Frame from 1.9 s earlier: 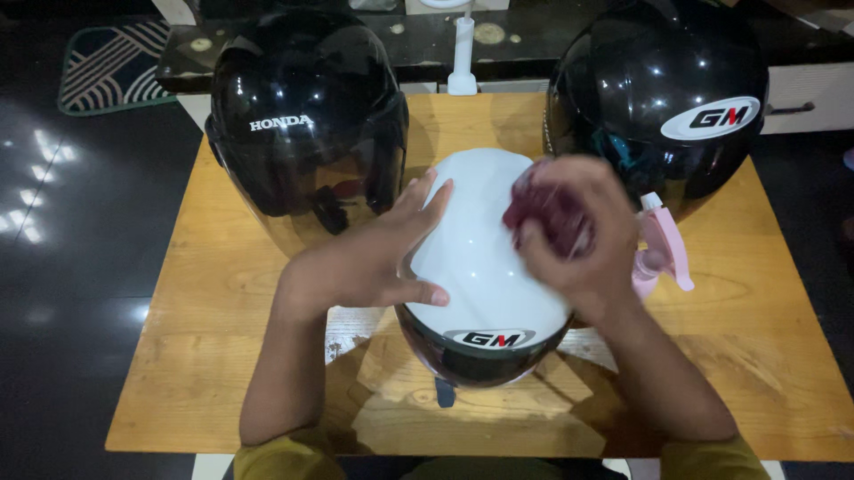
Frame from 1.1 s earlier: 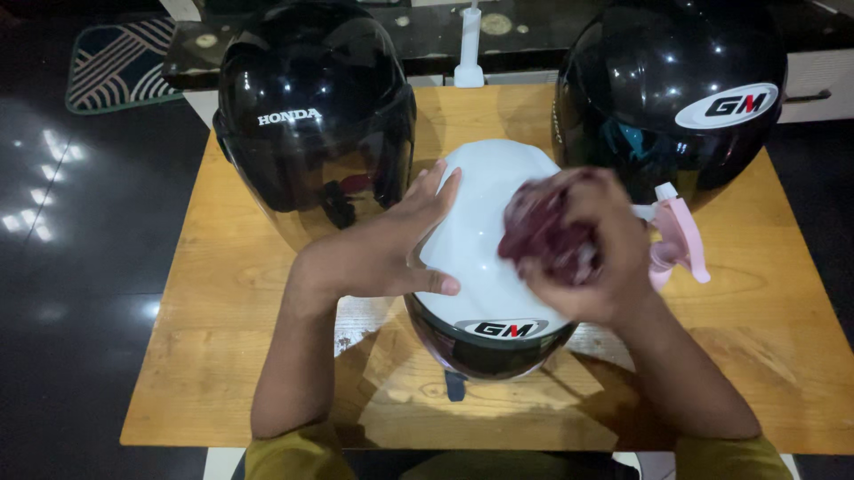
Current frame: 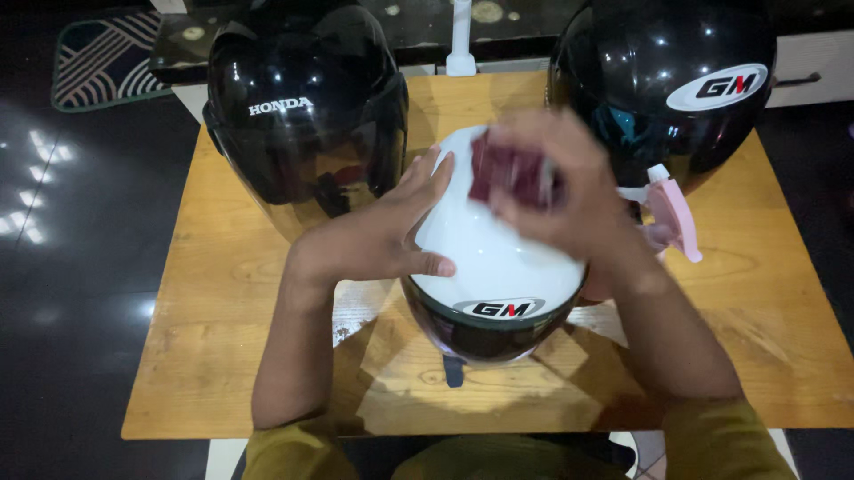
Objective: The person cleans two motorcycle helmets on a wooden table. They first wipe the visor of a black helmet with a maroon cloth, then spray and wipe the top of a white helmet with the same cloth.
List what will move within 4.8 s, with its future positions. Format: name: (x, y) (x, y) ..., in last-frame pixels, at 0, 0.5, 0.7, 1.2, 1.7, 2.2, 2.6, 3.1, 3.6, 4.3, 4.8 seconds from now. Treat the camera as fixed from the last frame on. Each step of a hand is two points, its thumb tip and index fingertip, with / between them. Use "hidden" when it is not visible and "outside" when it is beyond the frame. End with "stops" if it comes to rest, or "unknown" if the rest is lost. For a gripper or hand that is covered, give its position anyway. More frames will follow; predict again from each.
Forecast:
maroon patterned cloth: (516, 175) (521, 128) (527, 128) (538, 121) (440, 124) (453, 246) (426, 217) (506, 159) (521, 244) (559, 175) (545, 207)
left hand: (451, 275)/(443, 157) (454, 253)/(447, 184) (445, 234)/(436, 203) (447, 264)/(431, 174) (453, 278)/(423, 173) (438, 291)/(428, 195) (430, 296)/(413, 216) (409, 264)/(395, 172) (448, 304)/(454, 170) stops
right hand: (485, 205)/(485, 135) (498, 148)/(503, 88) (504, 151)/(513, 96) (506, 151)/(517, 90) (441, 155)/(427, 110) (463, 276)/(430, 214) (414, 248)/(381, 183) (485, 206)/(477, 137) (514, 288)/(513, 231) (520, 216)/(543, 156) (519, 241)/(542, 186)

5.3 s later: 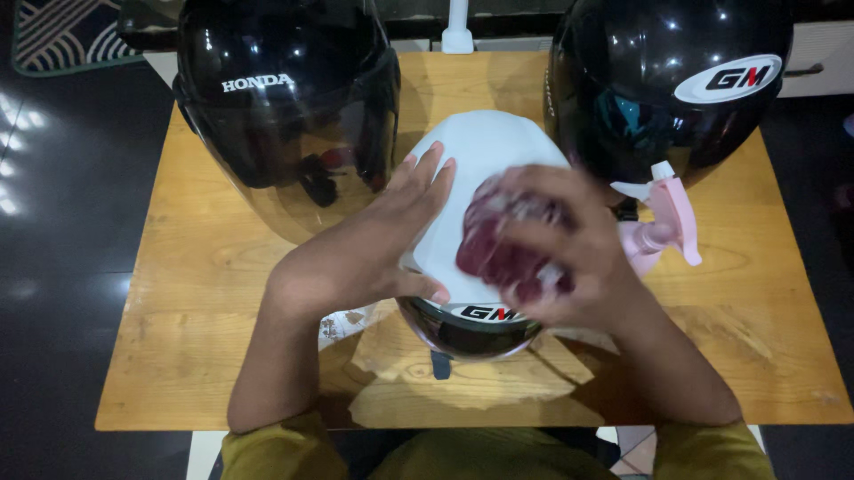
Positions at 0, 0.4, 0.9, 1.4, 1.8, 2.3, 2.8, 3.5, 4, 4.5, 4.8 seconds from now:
maroon patterned cloth: (514, 244) (510, 248) (511, 251) (533, 213) (552, 182) (551, 194) (542, 188) (550, 190) (544, 179) (511, 234) (549, 183)
left hand: (443, 306)/(447, 163) (446, 305)/(449, 162) (443, 306)/(447, 163) (444, 309)/(447, 166) (445, 308)/(443, 167) (447, 307)/(449, 166) (451, 313)/(448, 160) (449, 307)/(453, 163) (449, 300)/(464, 156) stops
right hand: (506, 276)/(518, 220) (492, 290)/(502, 236) (504, 290)/(516, 239) (495, 269)/(508, 205) (513, 231)/(537, 164) (522, 233)/(552, 171) (520, 214)/(560, 161) (531, 220)/(571, 172) (523, 219)/(560, 169) (501, 255)/(522, 205) (516, 221)/(551, 169)

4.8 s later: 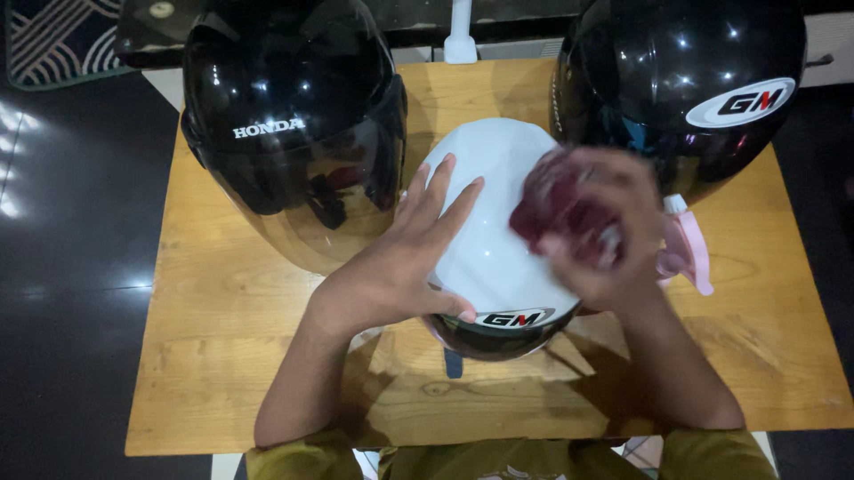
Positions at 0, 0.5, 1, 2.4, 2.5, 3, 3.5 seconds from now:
maroon patterned cloth: (566, 209) (509, 275) (542, 225) (485, 136) (482, 111) (432, 152) (471, 205)
left hand: (465, 327)/(473, 183) (463, 322)/(475, 181) (465, 319)/(474, 178) (472, 312)/(434, 170) (474, 316)/(435, 158) (469, 315)/(435, 175) (472, 311)/(432, 177)
right hand: (532, 247)/(568, 197) (500, 292)/(513, 245) (519, 258)/(539, 204) (463, 169)/(461, 95) (454, 159)/(456, 90) (441, 199)/(426, 133) (471, 238)/(462, 168)

